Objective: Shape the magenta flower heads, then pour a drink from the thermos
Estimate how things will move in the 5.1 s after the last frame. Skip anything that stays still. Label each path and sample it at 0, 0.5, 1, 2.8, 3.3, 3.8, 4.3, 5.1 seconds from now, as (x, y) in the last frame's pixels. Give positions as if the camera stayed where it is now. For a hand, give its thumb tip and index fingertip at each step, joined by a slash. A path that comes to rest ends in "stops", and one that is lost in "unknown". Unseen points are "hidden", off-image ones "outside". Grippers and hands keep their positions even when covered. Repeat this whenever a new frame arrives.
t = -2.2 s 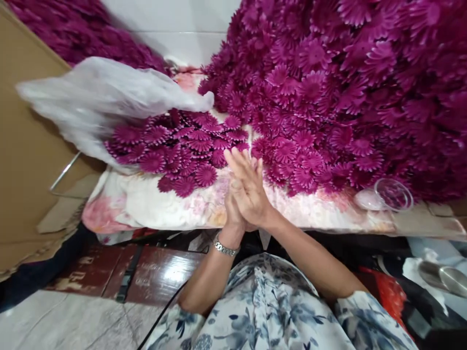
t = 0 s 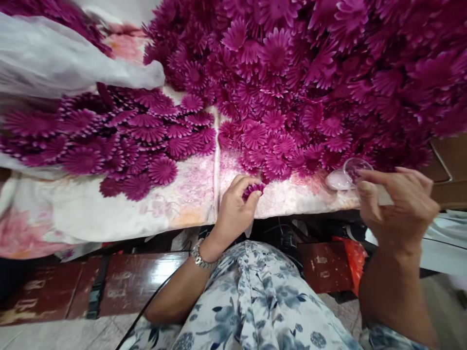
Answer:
stack of magenta flower heads: (253, 191) (255, 191) (259, 192) hidden (229, 200) (233, 197) (234, 207) (225, 198)
left hand: (258, 190)/(262, 182) (233, 159)/(261, 161) (191, 220)/(209, 157) (233, 175)/(251, 167) (224, 174)/(230, 156) (237, 195)/(240, 178) (247, 212)/(243, 181) (230, 200)/(224, 194)
right hand: (356, 182)/(356, 178) (251, 224)/(239, 197) (173, 228)/(186, 167) (212, 188)/(224, 137) (238, 201)/(239, 188) (240, 207)/(244, 199) (244, 210)/(242, 209) (269, 185)/(265, 181)

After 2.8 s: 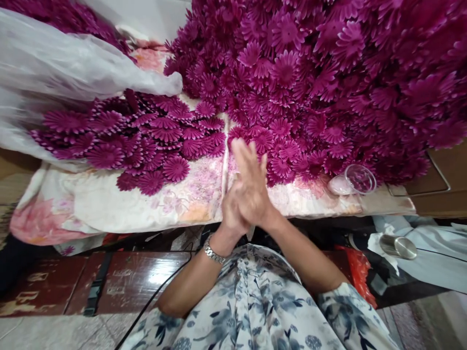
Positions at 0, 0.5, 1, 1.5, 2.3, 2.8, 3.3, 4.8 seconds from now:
left hand: (242, 175)/(257, 169) (234, 173)/(239, 158) (245, 193)/(247, 178) (253, 210)/(250, 181) (238, 198)/(232, 192) (239, 199)/(232, 194) (238, 201)/(232, 201) (229, 192)/(226, 189)
right hand: (224, 184)/(237, 140) (245, 198)/(246, 187) (246, 205)/(250, 198) (250, 208)/(247, 208) (273, 186)/(269, 182) (242, 200)/(242, 192) (245, 198)/(239, 197) (290, 152)/(291, 140)

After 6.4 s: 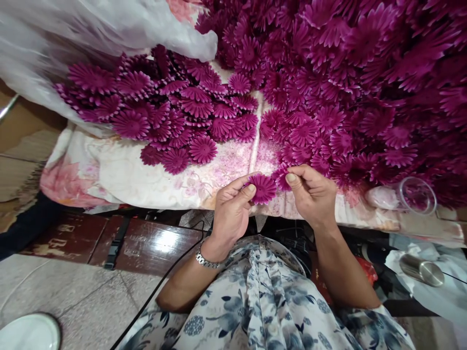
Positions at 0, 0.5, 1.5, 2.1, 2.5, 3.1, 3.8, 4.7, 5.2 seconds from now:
stack of magenta flower heads: (261, 189) (259, 187) (260, 186) (259, 190) (252, 184) (262, 182) (266, 185) (258, 189) (255, 186)
left hand: (262, 185)/(260, 174) (261, 183)/(260, 173) (264, 191)/(267, 198) (258, 186)/(264, 192) (256, 182)/(249, 166) (266, 185)/(252, 182) (272, 189)/(272, 176) (264, 188)/(265, 176) (258, 184)/(259, 173)
right hand: (290, 175)/(286, 175) (285, 182)/(279, 172) (285, 174)/(281, 170) (275, 176)/(267, 171) (302, 140)/(302, 123) (303, 138)/(298, 130) (268, 189)/(272, 187) (260, 187)/(262, 191) (281, 154)/(280, 146)

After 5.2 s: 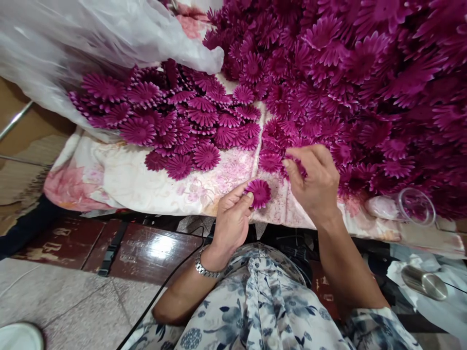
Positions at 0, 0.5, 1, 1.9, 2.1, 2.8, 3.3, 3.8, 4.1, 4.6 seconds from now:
right hand: (283, 163)/(282, 155) (279, 173)/(279, 185) (271, 183)/(270, 177) (271, 183)/(271, 180) (265, 191)/(264, 196) (275, 179)/(272, 184) (258, 192)/(262, 193) (271, 184)/(268, 193) (305, 141)/(310, 133) (264, 189)/(264, 196)

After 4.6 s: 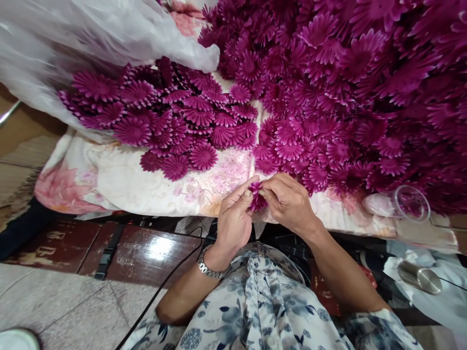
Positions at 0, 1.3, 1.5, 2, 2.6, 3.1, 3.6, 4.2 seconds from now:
stack of magenta flower heads: (257, 195) (260, 194) (257, 197) (260, 197) (261, 195) (270, 190) (269, 193) (266, 192)
left hand: (257, 189)/(258, 177) (257, 190)/(257, 177) (255, 191)/(256, 178) (259, 190)/(259, 178) (263, 187)/(260, 185) (274, 194)/(272, 182) (271, 192)/(267, 178) (271, 193)/(268, 177)
right hand: (262, 189)/(262, 195) (274, 186)/(273, 193) (311, 149)/(308, 157) (298, 140)/(292, 144) (266, 196)/(267, 195) (272, 195)/(273, 196) (314, 146)/(315, 142) (272, 190)/(272, 198)

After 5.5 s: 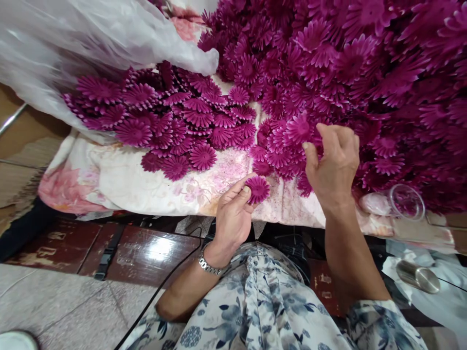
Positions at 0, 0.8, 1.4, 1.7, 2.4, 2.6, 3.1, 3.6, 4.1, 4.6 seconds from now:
stack of magenta flower heads: (257, 190) (257, 190) (261, 189) (266, 193) (266, 185) (271, 185) (280, 183) (278, 192) (275, 192) (274, 194)
left hand: (256, 184)/(255, 175) (256, 187)/(254, 175) (260, 186)/(256, 174) (264, 186)/(260, 184) (271, 184)/(259, 176) (277, 184)/(263, 177) (286, 190)/(276, 176) (287, 201)/(282, 185) (278, 193)/(275, 187) (276, 193)/(272, 183)
right hand: (303, 149)/(306, 140) (315, 143)/(312, 140) (336, 153)/(326, 146) (384, 205)/(400, 197) (410, 205)/(418, 197) (375, 197)/(364, 188) (297, 201)/(284, 190) (283, 195)/(282, 194) (337, 157)/(334, 143) (281, 189)/(280, 194)

